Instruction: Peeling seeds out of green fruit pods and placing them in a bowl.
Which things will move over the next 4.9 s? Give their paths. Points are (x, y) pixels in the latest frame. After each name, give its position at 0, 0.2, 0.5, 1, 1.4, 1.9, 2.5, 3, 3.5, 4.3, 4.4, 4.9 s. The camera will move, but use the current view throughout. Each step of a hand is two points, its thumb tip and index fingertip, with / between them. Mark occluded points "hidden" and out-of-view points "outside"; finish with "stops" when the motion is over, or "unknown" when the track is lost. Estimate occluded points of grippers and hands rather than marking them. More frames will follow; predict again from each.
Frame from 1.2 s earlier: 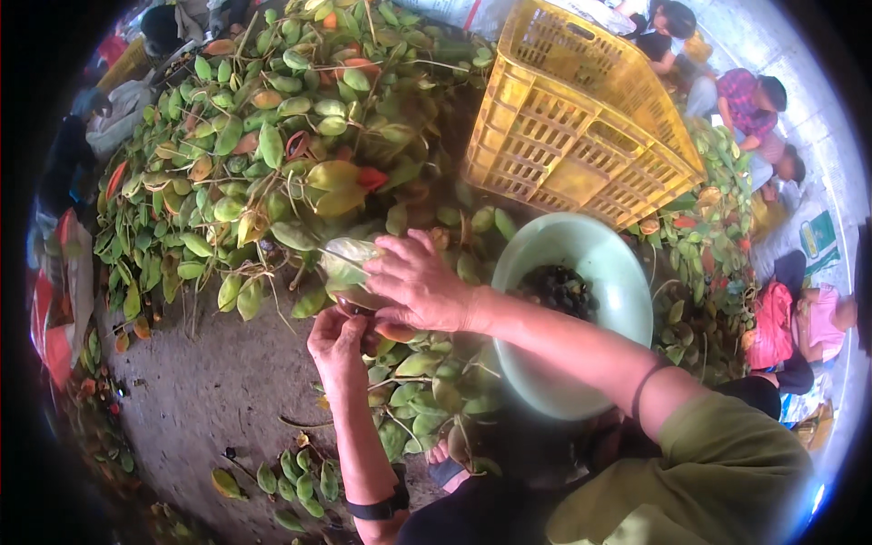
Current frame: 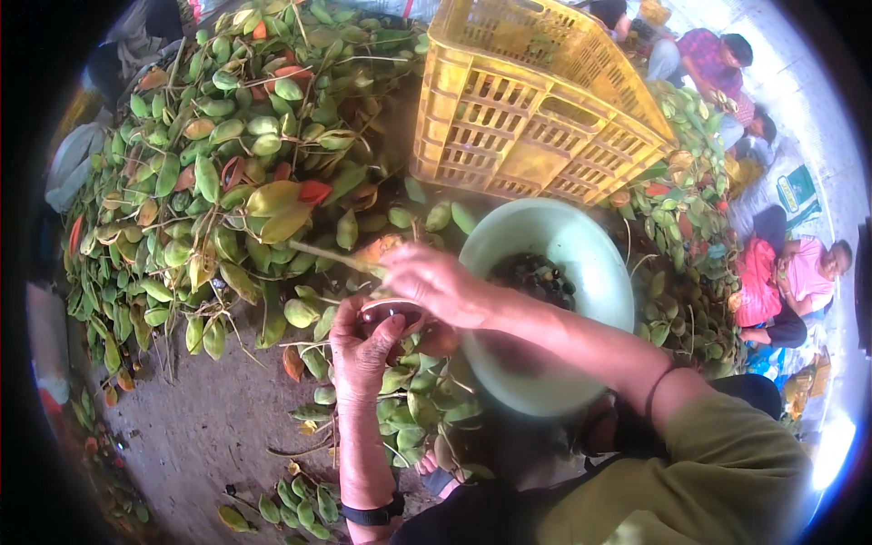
fruit pod cluster on a stem: (387, 312) (377, 317) (375, 319) (422, 231) (426, 261) (416, 282) (413, 253) (498, 251) (496, 265) (518, 275) (527, 276) (543, 285)
left hand: (398, 320)/(379, 305) (375, 316)/(360, 309) (375, 322)/(363, 310) (445, 328)/(450, 328) (466, 331)/(458, 305) (430, 294)/(420, 286) (442, 297)/(430, 271) (544, 351)/(527, 297) (504, 303)/(488, 268) (536, 280)/(527, 274) (547, 280)/(537, 272) (566, 290)/(562, 280)
right hand: (397, 281)/(392, 278) (399, 307)/(396, 293) (385, 301)/(384, 302) (447, 213)/(438, 218) (442, 252)/(442, 248) (409, 295)/(424, 282) (427, 269)/(432, 260) (525, 227)/(504, 224) (496, 261)/(486, 239) (538, 269)/(533, 258) (549, 267)/(546, 259) (565, 280)/(568, 273)

